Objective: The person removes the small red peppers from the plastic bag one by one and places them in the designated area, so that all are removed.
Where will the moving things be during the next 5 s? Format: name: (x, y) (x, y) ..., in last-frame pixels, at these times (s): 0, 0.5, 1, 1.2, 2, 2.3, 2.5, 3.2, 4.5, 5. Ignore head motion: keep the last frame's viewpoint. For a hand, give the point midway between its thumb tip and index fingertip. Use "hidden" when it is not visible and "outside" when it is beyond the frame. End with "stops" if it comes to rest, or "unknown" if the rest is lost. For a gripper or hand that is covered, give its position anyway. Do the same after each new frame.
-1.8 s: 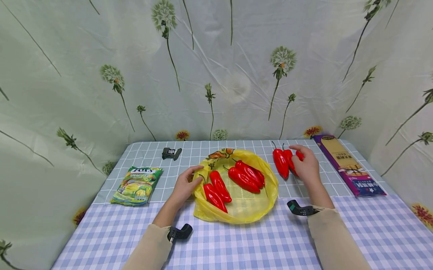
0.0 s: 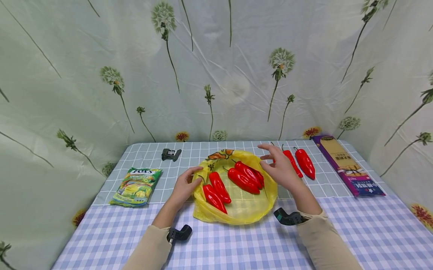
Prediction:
small red pepper: (242, 181) (242, 181) (242, 181) (242, 181) (240, 181) (239, 182) (239, 184) (238, 188) stops
right hand: (257, 156) (250, 161) (243, 169) (241, 172) (237, 177) (235, 180) (235, 181) (233, 183) stops

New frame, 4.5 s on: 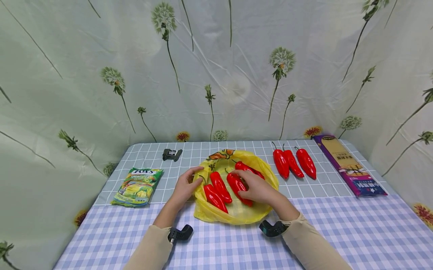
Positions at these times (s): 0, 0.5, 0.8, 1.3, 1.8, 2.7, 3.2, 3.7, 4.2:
small red pepper: (239, 188) (237, 186) (237, 181) (238, 175) (247, 166) (264, 152) (275, 148) (288, 144) (300, 146)
right hand: (232, 185) (232, 183) (234, 179) (237, 174) (246, 166) (265, 153) (278, 147) (292, 141) (304, 144)

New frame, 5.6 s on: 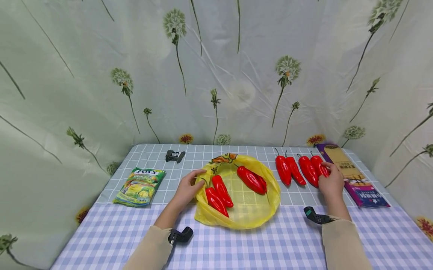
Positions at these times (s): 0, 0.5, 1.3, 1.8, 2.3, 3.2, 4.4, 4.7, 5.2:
right hand: (324, 170) (323, 170) (313, 154) (294, 152) (281, 154) (266, 159) (247, 171) (246, 173) (243, 176)

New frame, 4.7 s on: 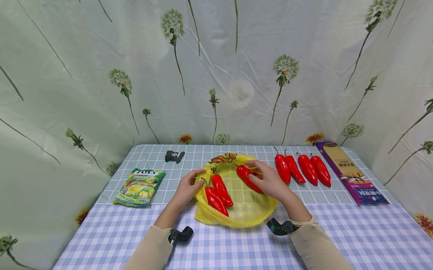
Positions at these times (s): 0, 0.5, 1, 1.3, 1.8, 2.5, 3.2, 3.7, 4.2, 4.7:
small red pepper: (247, 178) (246, 176) (245, 177) (245, 179) (245, 182) (245, 187) (244, 190) (244, 191) (245, 189) (247, 187)
right hand: (245, 172) (242, 175) (241, 178) (240, 179) (239, 181) (238, 184) (237, 185) (237, 186) (238, 183) (242, 180)

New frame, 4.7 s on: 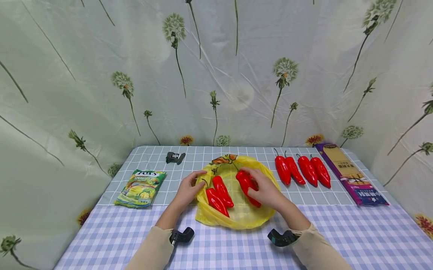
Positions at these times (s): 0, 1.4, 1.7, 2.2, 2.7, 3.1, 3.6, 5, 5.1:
small red pepper: (248, 187) (271, 185) (277, 185) (290, 188) (294, 193) (295, 194) (294, 199) (292, 204) (292, 204)
right hand: (242, 181) (265, 175) (271, 173) (283, 177) (289, 181) stops

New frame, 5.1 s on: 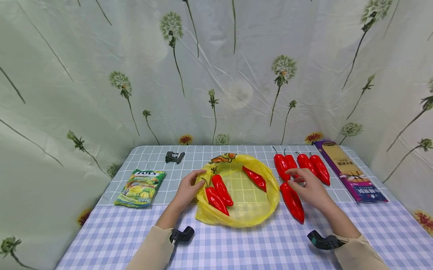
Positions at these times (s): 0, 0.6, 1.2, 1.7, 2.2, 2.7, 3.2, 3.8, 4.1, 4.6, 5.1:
right hand: (286, 179) (272, 173) (251, 175) (235, 181) (224, 182) (218, 184) (218, 184) (219, 186) (219, 187) (219, 187) (223, 185)

